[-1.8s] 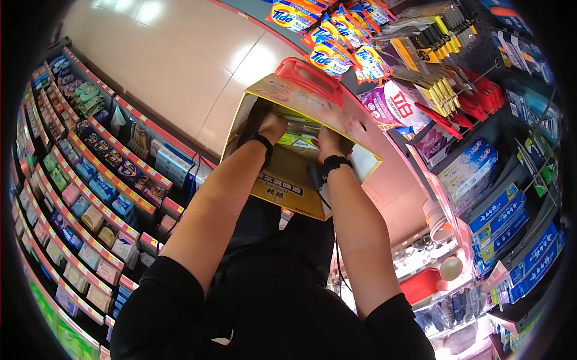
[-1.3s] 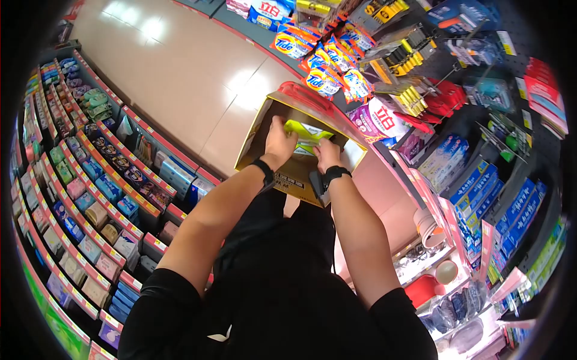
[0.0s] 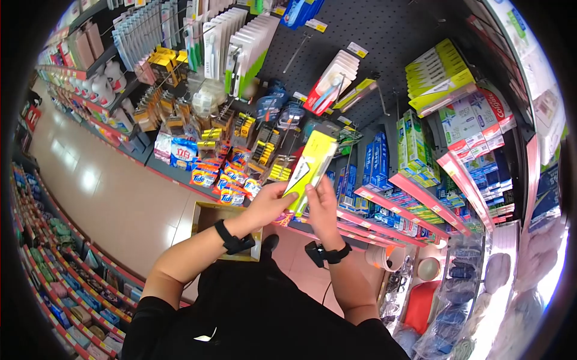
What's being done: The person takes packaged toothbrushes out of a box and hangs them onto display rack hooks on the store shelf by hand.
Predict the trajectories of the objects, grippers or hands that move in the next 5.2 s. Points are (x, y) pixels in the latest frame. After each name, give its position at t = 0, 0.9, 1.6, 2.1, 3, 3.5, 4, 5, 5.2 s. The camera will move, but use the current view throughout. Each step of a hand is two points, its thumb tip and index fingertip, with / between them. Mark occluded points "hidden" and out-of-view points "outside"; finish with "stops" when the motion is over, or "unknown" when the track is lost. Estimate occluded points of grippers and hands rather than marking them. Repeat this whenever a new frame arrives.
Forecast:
yellow-green toothbrush pack: (310, 168) (360, 147) (358, 103) (354, 96) stops
yellow-green toothbrush pack: hidden hidden hidden hidden (230, 234) (230, 231) (222, 218) (360, 148) (358, 149)
left hand: (297, 196)/(303, 190) (341, 163)/(346, 161) (346, 132)/(339, 120) (269, 218)/(268, 218) (219, 243)/(215, 241) (219, 227)/(215, 229) (209, 208)/(207, 205) (341, 165)/(350, 145) (340, 164)/(349, 145)
right hand: (308, 187)/(312, 172) (358, 158)/(358, 146) (358, 111)/(355, 110) (300, 177)/(297, 174) (235, 234)/(239, 230) (240, 236)/(239, 237) (240, 224)/(243, 213) (359, 162)/(354, 154) (359, 162)/(353, 155)

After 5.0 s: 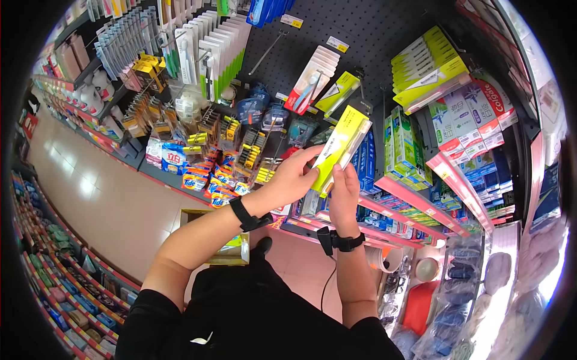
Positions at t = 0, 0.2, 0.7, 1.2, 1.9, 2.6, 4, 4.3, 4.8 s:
yellow-green toothbrush pack: (341, 150) (339, 151) (340, 105) (338, 97) stops
yellow-green pack with blue toothbrush: (231, 242) (231, 242) (231, 242) (231, 242) (231, 242) (219, 242) (331, 159) (338, 154) (337, 128)
left hand: (315, 170)/(325, 148) (316, 170)/(325, 148) (325, 138)/(317, 113) (277, 204)/(282, 201) (212, 260)/(212, 259) (213, 249)/(212, 253) (310, 180)/(316, 164) (319, 173)/(325, 160) (323, 154)/(321, 134)
right hand: (337, 166)/(331, 158) (337, 167)/(331, 159) (335, 124)/(328, 126) (304, 153)/(303, 149) (231, 251)/(229, 252) (227, 236)/(227, 237) (334, 169)/(329, 158) (343, 163)/(336, 154) (344, 137)/(336, 134)

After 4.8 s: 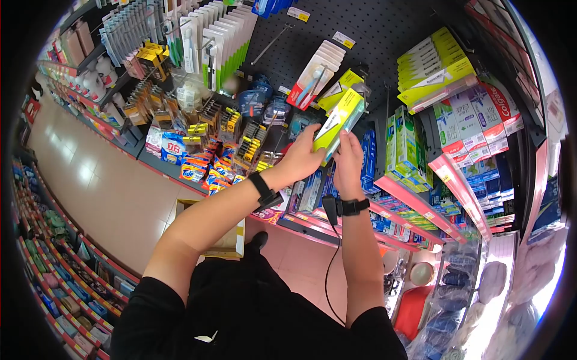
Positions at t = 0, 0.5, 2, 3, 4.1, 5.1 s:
yellow-green pack with blue toothbrush: (339, 124) (342, 99) stops
open yellow cardboard box: (211, 229) (211, 229) (211, 229) (211, 229) (197, 224) (201, 223)
left hand: (323, 149)/(322, 129) (310, 162)/(311, 154) (184, 295)/(185, 294) (159, 296)/(161, 295) (127, 281)/(130, 282) (136, 255)/(136, 256)
right hand: (346, 132)/(338, 130) (340, 119)/(341, 117) (267, 265)/(268, 266) (259, 260)/(259, 258) (184, 254)/(185, 247) (207, 259)/(207, 252)

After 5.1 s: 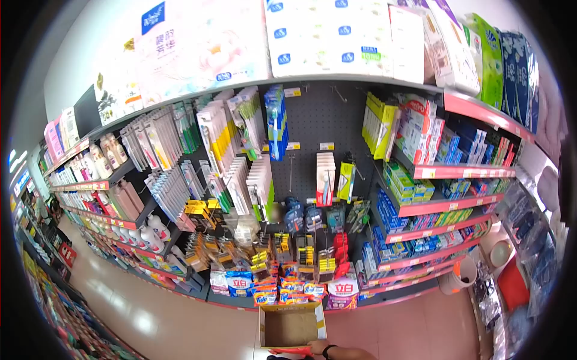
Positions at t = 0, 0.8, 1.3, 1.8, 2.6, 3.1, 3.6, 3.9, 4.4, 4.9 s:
open yellow cardboard box: (292, 327) (291, 325) (289, 326) (291, 327) (291, 327) (292, 327) (294, 326) (291, 327) (276, 326) (271, 334)
left hand: outside (256, 339)/(256, 341) (247, 354)/(248, 356) outside outside outside outside outside outside outside
right hand: (309, 349)/(306, 345) (305, 347)/(305, 343) (308, 354)/(306, 346) (309, 350)/(308, 347) (311, 352)/(308, 346) (311, 350)/(308, 344) (302, 351)/(301, 344) (275, 351)/(277, 346) (246, 345)/(252, 345) (238, 348)/(242, 346)

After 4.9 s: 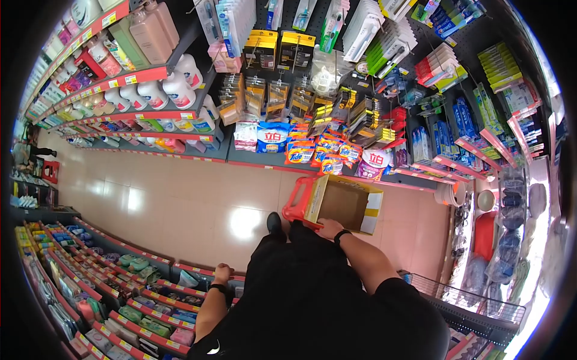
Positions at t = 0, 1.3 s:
left hand: (229, 267)/(230, 266) (230, 250)/(231, 248)

